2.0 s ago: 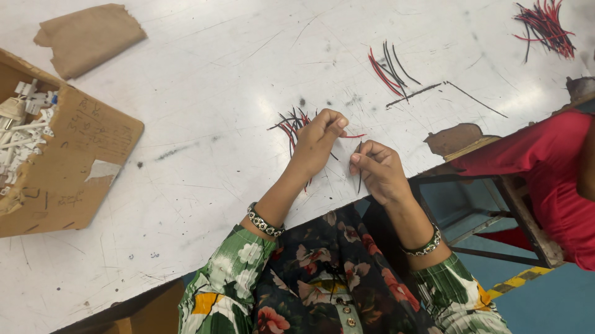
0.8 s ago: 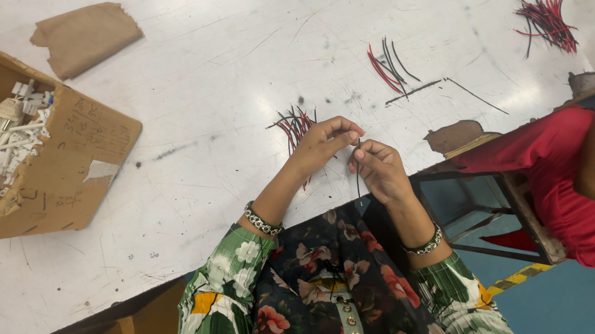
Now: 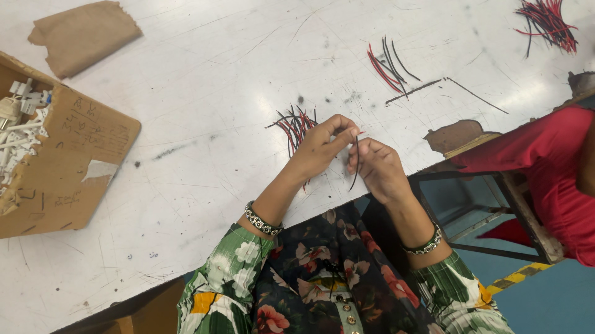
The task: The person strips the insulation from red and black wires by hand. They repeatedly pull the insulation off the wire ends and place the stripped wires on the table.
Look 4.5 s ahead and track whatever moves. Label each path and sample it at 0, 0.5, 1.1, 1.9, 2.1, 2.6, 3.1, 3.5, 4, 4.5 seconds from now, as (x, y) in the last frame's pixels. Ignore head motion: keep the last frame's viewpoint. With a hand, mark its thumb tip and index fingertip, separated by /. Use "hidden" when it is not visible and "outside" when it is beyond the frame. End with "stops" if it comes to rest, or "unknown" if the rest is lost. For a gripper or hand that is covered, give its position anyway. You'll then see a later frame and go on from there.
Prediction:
short black wire: (358, 164) (360, 166) (351, 169) (354, 169) (354, 170) (352, 171) (353, 171) (353, 171) (376, 151) (399, 132)
left hand: (355, 131)/(355, 135) (355, 131)/(357, 133) (351, 126)/(353, 131) (353, 127)/(360, 130) (356, 131)/(360, 133) (352, 127)/(355, 130) (354, 135)/(353, 133) (356, 136)/(354, 135) (350, 121)/(347, 123) (369, 151)/(364, 149)
right hand: (362, 150)/(356, 153) (361, 152)/(358, 155) (351, 158)/(354, 158) (355, 152)/(354, 154) (355, 153)/(354, 155) (354, 156)/(356, 157) (355, 155)/(356, 156) (355, 156)/(356, 157) (382, 134)/(383, 140) (417, 115)/(412, 122)

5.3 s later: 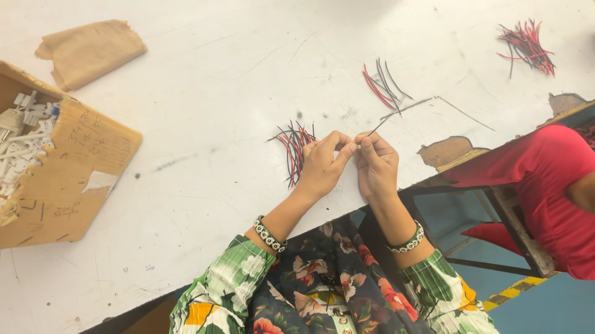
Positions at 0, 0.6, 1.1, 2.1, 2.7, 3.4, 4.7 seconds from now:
right hand: (368, 139)/(359, 142) (362, 138)/(365, 123) (364, 138)/(369, 118) (363, 138)/(372, 115) (365, 137)/(374, 114) (364, 137)/(373, 114) (358, 139)/(361, 124)

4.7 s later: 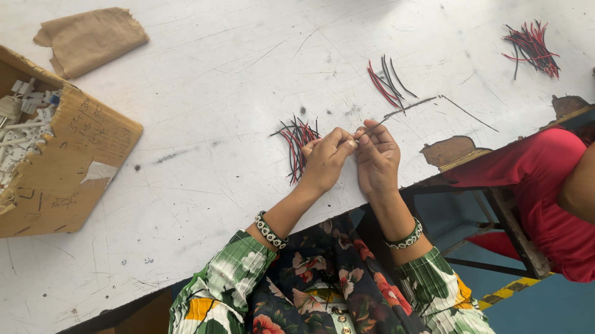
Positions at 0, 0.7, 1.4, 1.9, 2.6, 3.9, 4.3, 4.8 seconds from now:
short black wire: (379, 123) (376, 120) (378, 124) (386, 128) (425, 68) hidden hidden hidden
short red wire: hidden (332, 142) hidden hidden (335, 141) (354, 142) (356, 144) (356, 178)
left hand: (353, 142)/(354, 147) (350, 140)/(344, 139) (351, 139)/(347, 138) (349, 139)/(346, 144) (352, 132)/(347, 135) (337, 119)/(338, 119) (342, 123)/(345, 123) (351, 143)/(353, 148)
right hand: (363, 137)/(366, 123) (365, 134)/(368, 117) (359, 135)/(364, 118) (359, 135)/(367, 121) (422, 82)/(428, 79) (364, 150)/(367, 148) (362, 148)/(365, 148) (361, 164)/(345, 165)

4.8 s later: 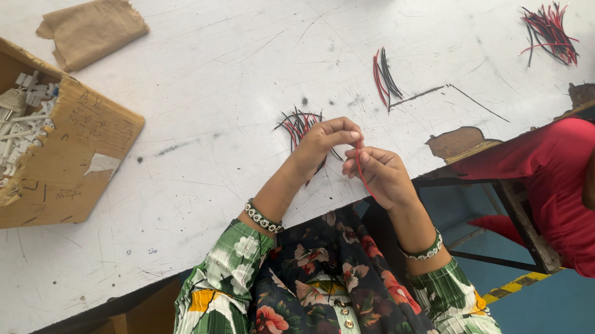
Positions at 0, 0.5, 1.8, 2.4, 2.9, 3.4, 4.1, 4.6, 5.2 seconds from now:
left hand: (354, 134)/(357, 140) (358, 138)/(361, 141) (361, 136)/(362, 140) (363, 135)/(364, 140) (368, 138)/(370, 144) (368, 135)/(370, 141) stops
right hand: (365, 156)/(349, 157) (362, 158)/(362, 164) (366, 151)/(366, 157) (363, 154)/(360, 159) (377, 153)/(368, 161) (369, 150)/(364, 153) (369, 154)/(367, 157) stops

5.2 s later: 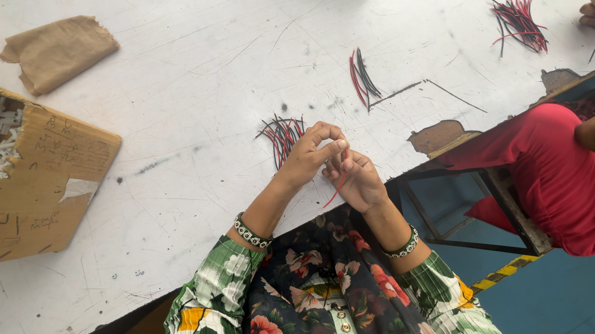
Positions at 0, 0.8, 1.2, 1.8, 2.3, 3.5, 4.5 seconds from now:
short red wire: (343, 182) (343, 179) (346, 179) (342, 175) (338, 173) (380, 133) (377, 135)
left hand: (342, 141)/(344, 147) (341, 140)/(343, 145) (342, 139)/(342, 144) (341, 141)/(342, 144) (336, 136)/(339, 140) (341, 137)/(342, 142) (351, 158)/(347, 157)
right hand: (351, 161)/(344, 165) (346, 164)/(346, 170) (343, 165)/(348, 169) (337, 167)/(341, 169) (344, 164)/(336, 170) (392, 128)/(384, 132) (391, 126)/(384, 129)

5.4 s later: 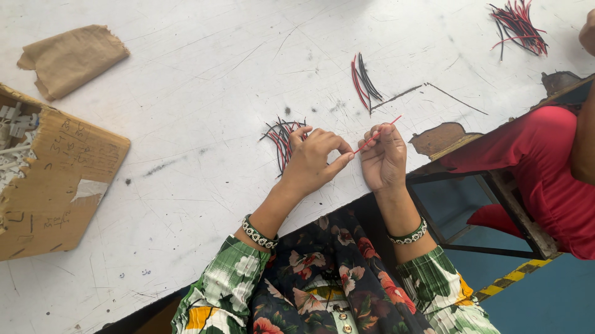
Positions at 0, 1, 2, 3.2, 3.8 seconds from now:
short red wire: (377, 135) (374, 122) (367, 125) (367, 119) (378, 120)
right hand: (389, 127)/(383, 132) (357, 145)/(360, 128) (361, 143)/(365, 127) (359, 142)/(362, 120) (360, 141)/(362, 122)

